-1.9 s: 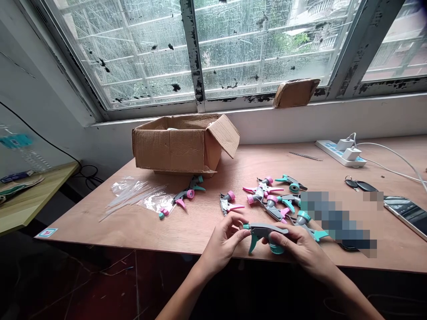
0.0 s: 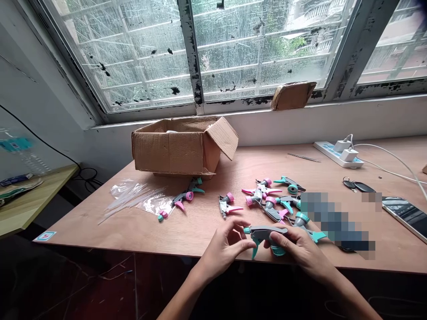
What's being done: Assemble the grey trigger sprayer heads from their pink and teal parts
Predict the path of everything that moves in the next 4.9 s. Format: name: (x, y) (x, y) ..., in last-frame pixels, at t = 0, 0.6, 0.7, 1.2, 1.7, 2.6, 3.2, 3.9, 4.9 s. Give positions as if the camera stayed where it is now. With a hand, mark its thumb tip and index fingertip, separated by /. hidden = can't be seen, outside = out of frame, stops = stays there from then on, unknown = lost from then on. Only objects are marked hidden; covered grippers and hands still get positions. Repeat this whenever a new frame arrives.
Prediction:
grey sprayer head with teal trigger: (266, 236) (267, 238) (267, 237) (268, 237) (269, 239) (273, 245) stops
left hand: (256, 241)/(251, 229) (255, 236)/(254, 230) (250, 230)/(252, 234) (252, 234)/(250, 244) (251, 232)/(248, 251) (260, 249)/(259, 254) (264, 258)/(251, 255) (256, 245)/(254, 263) (263, 250)/(265, 266)
right hand: (269, 233)/(265, 247) (271, 231)/(258, 223) (271, 230)/(259, 224) (272, 227)/(259, 225) (273, 228)/(260, 232) (283, 234)/(262, 233) (280, 242)/(260, 239) (279, 233)/(264, 235) (271, 226)/(260, 239)

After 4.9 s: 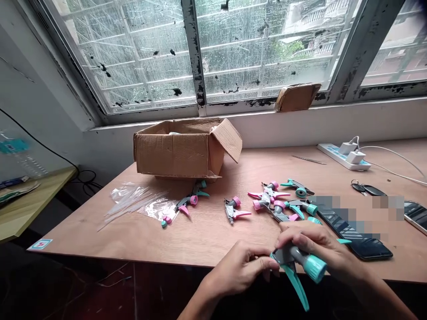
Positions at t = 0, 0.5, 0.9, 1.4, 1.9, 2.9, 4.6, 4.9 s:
grey sprayer head with teal trigger: (292, 257) (319, 279) (312, 279) (289, 249) (306, 264) (313, 280) (297, 206) (297, 206)
left hand: (279, 260)/(281, 277) (286, 306)/outside (307, 300)/outside (284, 268)/(281, 286) (303, 296)/(320, 318) outside (173, 211)/(169, 209) (174, 219)/(169, 213)
right hand: (289, 234)/(275, 248) (322, 254)/(313, 296) (303, 240)/(305, 282) (287, 218)/(280, 250) (281, 218)/(287, 257) (296, 241)/(302, 288) (304, 194)/(303, 199) (272, 201)/(266, 201)

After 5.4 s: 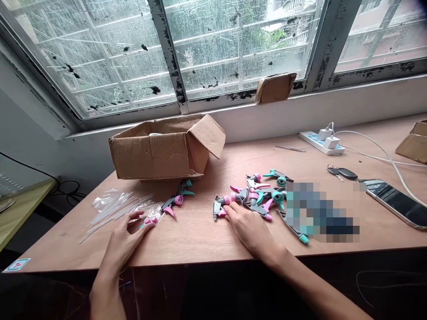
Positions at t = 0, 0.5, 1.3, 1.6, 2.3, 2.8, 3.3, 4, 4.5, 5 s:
grey sprayer head with pink trigger: (220, 206) (223, 208) (226, 227) (248, 221) (239, 232) (237, 227) (233, 227) stops
small teal nozzle cap: (142, 226) (139, 224) (212, 211) (219, 221) (195, 212) hidden hidden (231, 235) (216, 224) (218, 226)
grey sprayer head with teal trigger: (184, 188) (184, 188) (184, 188) (184, 188) (184, 188) (180, 187) (190, 188) (242, 204) (235, 218) (235, 221)
left hand: (154, 221)/(146, 215) (151, 218)/(144, 220) (215, 212)/(215, 208) (220, 215)/(221, 221) (199, 212)/(203, 210) (190, 198)/(197, 198) (192, 199)/(198, 196) (234, 239)/(240, 230) (223, 225)/(224, 219) (225, 228)/(226, 221)
right hand: (230, 214)/(224, 212) (221, 217)/(221, 217) (229, 226)/(225, 221) (251, 217)/(251, 219) (245, 225)/(246, 226) (246, 230)/(243, 209) (248, 227)/(241, 214) (255, 214)/(253, 209) (251, 229)/(244, 219) (250, 235)/(244, 223)

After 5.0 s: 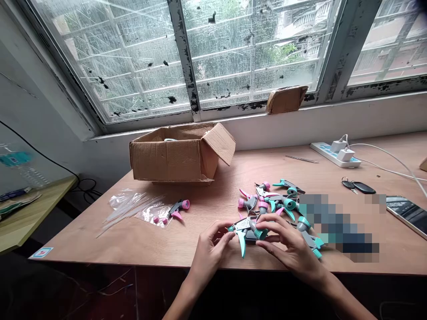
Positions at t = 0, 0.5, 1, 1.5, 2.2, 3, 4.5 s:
small teal nozzle cap: (231, 228) (233, 233) (234, 232) (234, 237) (228, 232) stops
grey sprayer head with teal trigger: (246, 226) (249, 232) (249, 232) (250, 235) (244, 236) stops
left hand: (235, 233)/(236, 226) (235, 236)/(239, 230) (236, 237)/(237, 232) (238, 242)/(238, 239) (232, 233)/(234, 231) (229, 230)/(236, 223) (228, 232)/(234, 230)
right hand: (261, 242)/(254, 230) (267, 233)/(256, 229) (261, 242)/(258, 220) (261, 235)/(267, 250) (264, 237)/(254, 225) (265, 241)/(251, 234) (263, 239)/(255, 236)

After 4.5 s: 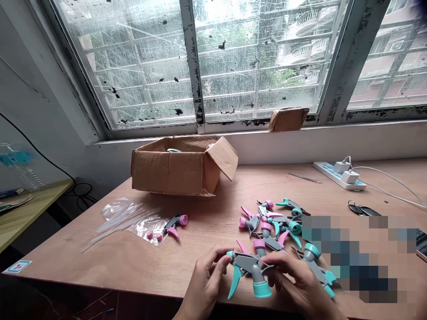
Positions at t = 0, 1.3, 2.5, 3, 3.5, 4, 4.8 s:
grey sprayer head with pink trigger: (256, 250) (256, 250) (256, 250) (256, 250) (253, 273) (241, 248) (241, 248)
small teal nozzle cap: (230, 255) (234, 260) (240, 265) (234, 259) (231, 253) (233, 257) (237, 266)
grey sprayer head with teal trigger: (249, 265) (253, 265) (258, 267) (254, 262) (247, 256) (249, 260) (254, 264)
left hand: (230, 257)/(237, 254) (235, 262)/(242, 259) (239, 268)/(246, 261) (234, 259)/(240, 262) (233, 255)/(236, 257) (234, 260)/(238, 258) (236, 269)/(241, 265)
right hand: (270, 269)/(259, 264) (268, 270)/(261, 258) (265, 272)/(275, 296) (263, 269)/(256, 253) (263, 278)/(257, 237) (259, 285)/(250, 252) (268, 268)/(268, 275)

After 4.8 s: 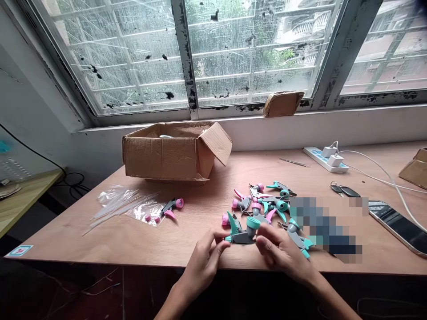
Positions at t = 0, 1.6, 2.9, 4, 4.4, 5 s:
small teal nozzle cap: (228, 239) (232, 247) (224, 233) hidden hidden hidden
grey sprayer head with teal trigger: (243, 236) (248, 248) (239, 238) (239, 243) (243, 246) (240, 242)
left hand: (227, 242)/(231, 238) (230, 246)/(233, 245) (226, 233)/(227, 240) (228, 237)/(233, 249) (228, 240)/(231, 258) (223, 237)/(230, 250)
right hand: (254, 239)/(255, 245) (269, 225)/(251, 215) (249, 257)/(238, 226) (258, 248)/(244, 237) (260, 247)/(247, 242) (252, 243)/(258, 264)

